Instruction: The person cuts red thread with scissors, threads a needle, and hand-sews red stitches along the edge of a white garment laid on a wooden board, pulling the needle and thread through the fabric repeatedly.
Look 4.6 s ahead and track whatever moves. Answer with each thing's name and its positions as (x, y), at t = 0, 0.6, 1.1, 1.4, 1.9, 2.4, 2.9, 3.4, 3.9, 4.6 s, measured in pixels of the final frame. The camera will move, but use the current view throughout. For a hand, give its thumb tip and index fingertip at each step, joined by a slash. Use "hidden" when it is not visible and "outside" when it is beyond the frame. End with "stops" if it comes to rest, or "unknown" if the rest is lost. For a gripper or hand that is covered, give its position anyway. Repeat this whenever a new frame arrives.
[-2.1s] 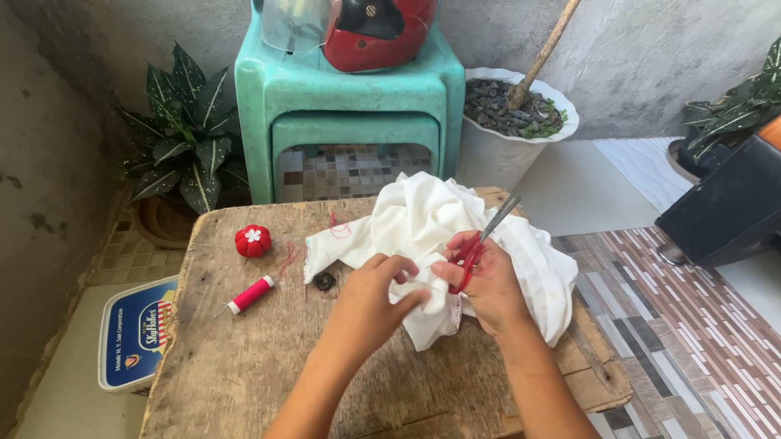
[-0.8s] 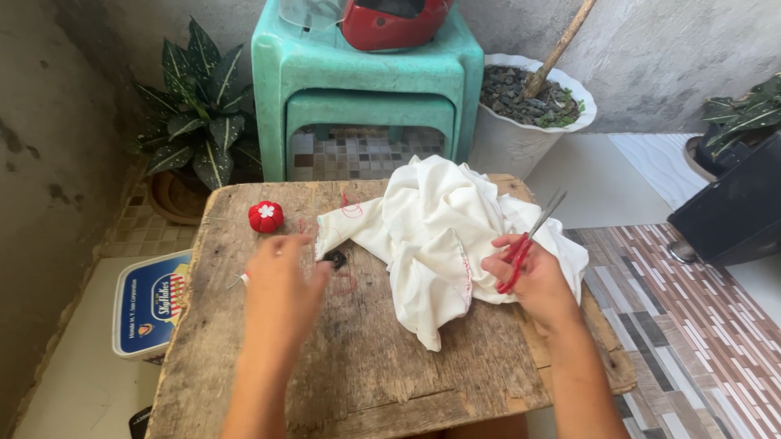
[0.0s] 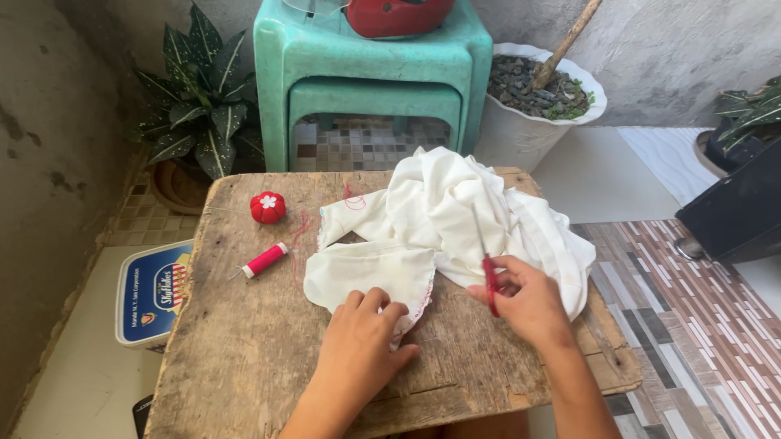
red-handled scissors: (487, 260) (497, 275) (517, 264) (519, 255) (462, 362) (417, 333) (418, 314) (418, 298) (468, 281) (446, 317)
white garment: (449, 238) (467, 240) (471, 238) (470, 234) (470, 243) (467, 246) (471, 246) (471, 244) (443, 231) (443, 231)
left hand: (410, 351)/(403, 313) (423, 275)/(424, 275) (452, 296)/(448, 277) (444, 279)/(439, 272) (395, 211)/(389, 210) (377, 205)/(373, 200) (392, 213)/(389, 209) (396, 227)/(402, 228) (299, 147)/(299, 147) (278, 260)/(259, 233)
right hand: (467, 293)/(483, 270) (442, 298)/(449, 273) (461, 279)/(464, 259) (463, 272)/(466, 250) (479, 314)/(410, 356) (445, 284)/(374, 329) (453, 257)/(378, 299) (454, 258)/(385, 284) (441, 298)/(455, 278) (479, 347)/(447, 299)

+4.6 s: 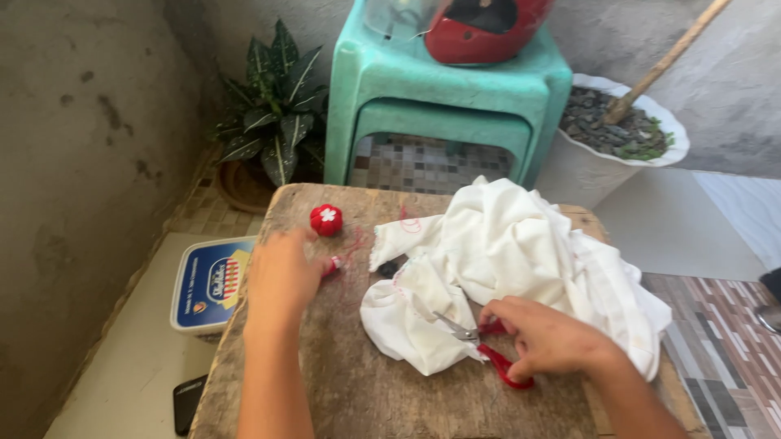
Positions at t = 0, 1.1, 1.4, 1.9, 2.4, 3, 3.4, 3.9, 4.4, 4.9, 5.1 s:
red-handled scissors: (478, 341) (430, 300) stops
spool of red thread: (328, 266) (333, 210) (318, 178) (220, 166) (344, 165) (253, 166) (310, 164) (315, 196) (362, 215) (260, 190) (241, 194)
left hand: (323, 265)/(310, 237) (332, 221)/(324, 214) (317, 187)/(309, 182) (222, 172)/(217, 173) (338, 179)/(340, 175) (248, 178)/(262, 179) (289, 169)/(293, 168) (343, 185)/(346, 190) (394, 220)/(381, 189) (278, 169)/(281, 180) (257, 170)/(246, 168)
right hand: (510, 380)/(481, 326) (347, 253)/(360, 233) (400, 209)/(395, 214) (480, 181)/(468, 187) (399, 207)/(405, 177) (492, 173)/(485, 186) (469, 178)/(463, 190) (433, 191)/(430, 200) (424, 196)/(421, 207) (446, 185)/(442, 198) (453, 178)/(450, 191)

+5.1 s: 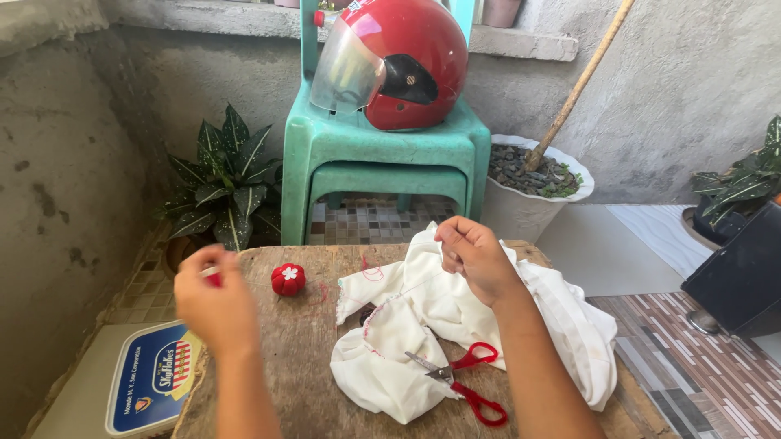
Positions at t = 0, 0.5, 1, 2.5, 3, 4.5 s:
spool of red thread: (212, 276) (283, 270) (362, 288) (249, 286) (279, 291) (325, 366)
left hand: (228, 246)/(214, 246) (312, 256)/(311, 265) (396, 277)/(385, 252) (294, 265)/(303, 264) (319, 271)/(326, 276) (348, 295)/(350, 295)
right hand: (442, 228)/(441, 242) (417, 242)/(416, 254) (400, 251)/(397, 264) (347, 244)/(348, 235) (352, 294)/(346, 278) (373, 309)/(382, 292)

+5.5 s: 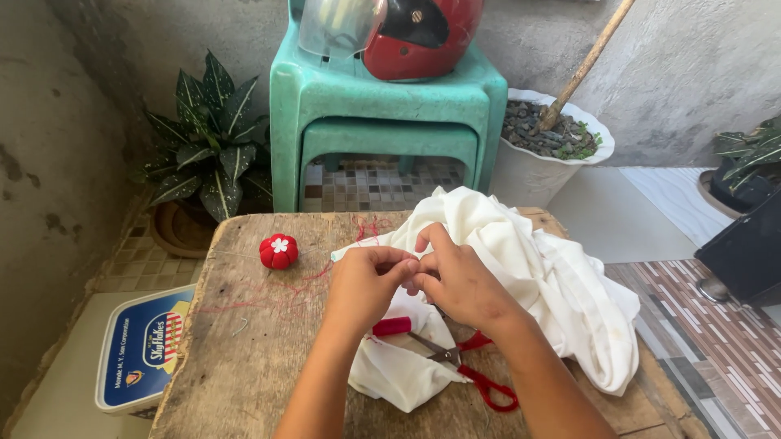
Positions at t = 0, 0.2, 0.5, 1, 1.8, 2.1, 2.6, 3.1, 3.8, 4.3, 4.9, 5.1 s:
sewing needle: hidden (413, 258) (422, 256) (417, 244) (428, 232) (432, 229) (430, 229) (428, 229) (427, 228) (441, 231) (435, 215) (438, 211)
left hand: (412, 266)/(411, 265) (408, 251)/(403, 254) (412, 241)/(405, 243) (407, 241)/(402, 243) (423, 239)/(420, 231) (430, 246)/(426, 229) (429, 249)/(424, 229) (427, 248)/(424, 228) (425, 247)/(424, 231) (429, 250)/(433, 229) (431, 224)/(425, 208) (436, 222)/(431, 208)
right hand: (417, 275)/(424, 252) (417, 264)/(423, 246) (423, 244)/(420, 245) (421, 247)/(419, 246) (436, 238)/(434, 233) (438, 233)/(438, 231) (435, 233)/(436, 235) (433, 232)/(435, 235) (432, 232)/(430, 229) (456, 219)/(451, 219) (450, 214)/(444, 211) (449, 212)/(444, 212)

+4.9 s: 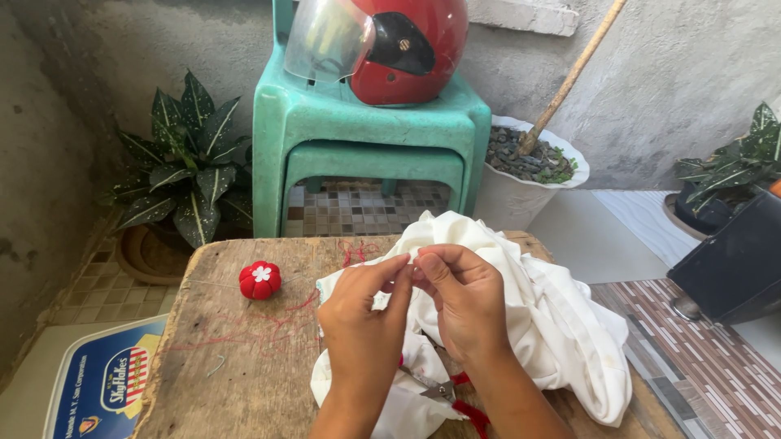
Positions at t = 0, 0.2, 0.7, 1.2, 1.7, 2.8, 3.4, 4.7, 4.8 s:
left hand: (409, 273)/(403, 256) (415, 270)/(409, 256) (411, 275)/(406, 261) (410, 276)/(405, 261) (413, 278)/(408, 261) (412, 278)/(409, 261) (413, 280)/(409, 263) (425, 283)/(421, 267) (426, 284)/(422, 269)
right hand: (430, 259)/(424, 254) (429, 258)/(424, 256) (421, 261)/(420, 258) (419, 263)/(419, 258) (422, 266)/(426, 260) (423, 264)/(427, 260) (424, 267)/(431, 262) (431, 269)/(437, 265) (433, 271)/(439, 267)

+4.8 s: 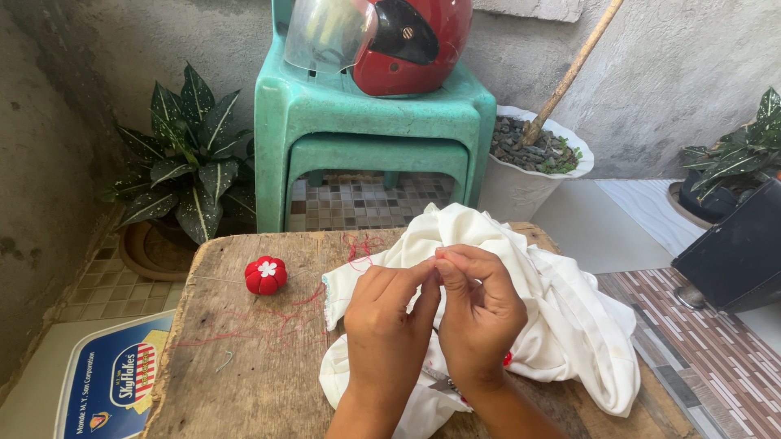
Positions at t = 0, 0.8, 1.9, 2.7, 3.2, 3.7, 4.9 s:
sewing needle: (437, 256) (412, 252) (423, 247) (422, 244) (423, 243) stops
left hand: (435, 280)/(432, 264) (406, 261)/(412, 255) (421, 260)/(415, 251) (422, 260)/(416, 247) (425, 259)/(417, 245) (422, 263)/(415, 249) (419, 266)/(419, 254)
right hand: (443, 266)/(449, 262) (422, 256)/(420, 250) (428, 251)/(432, 247) (428, 248)/(431, 244) (430, 246)/(431, 243) (427, 249)/(429, 245) (437, 239)/(432, 236)

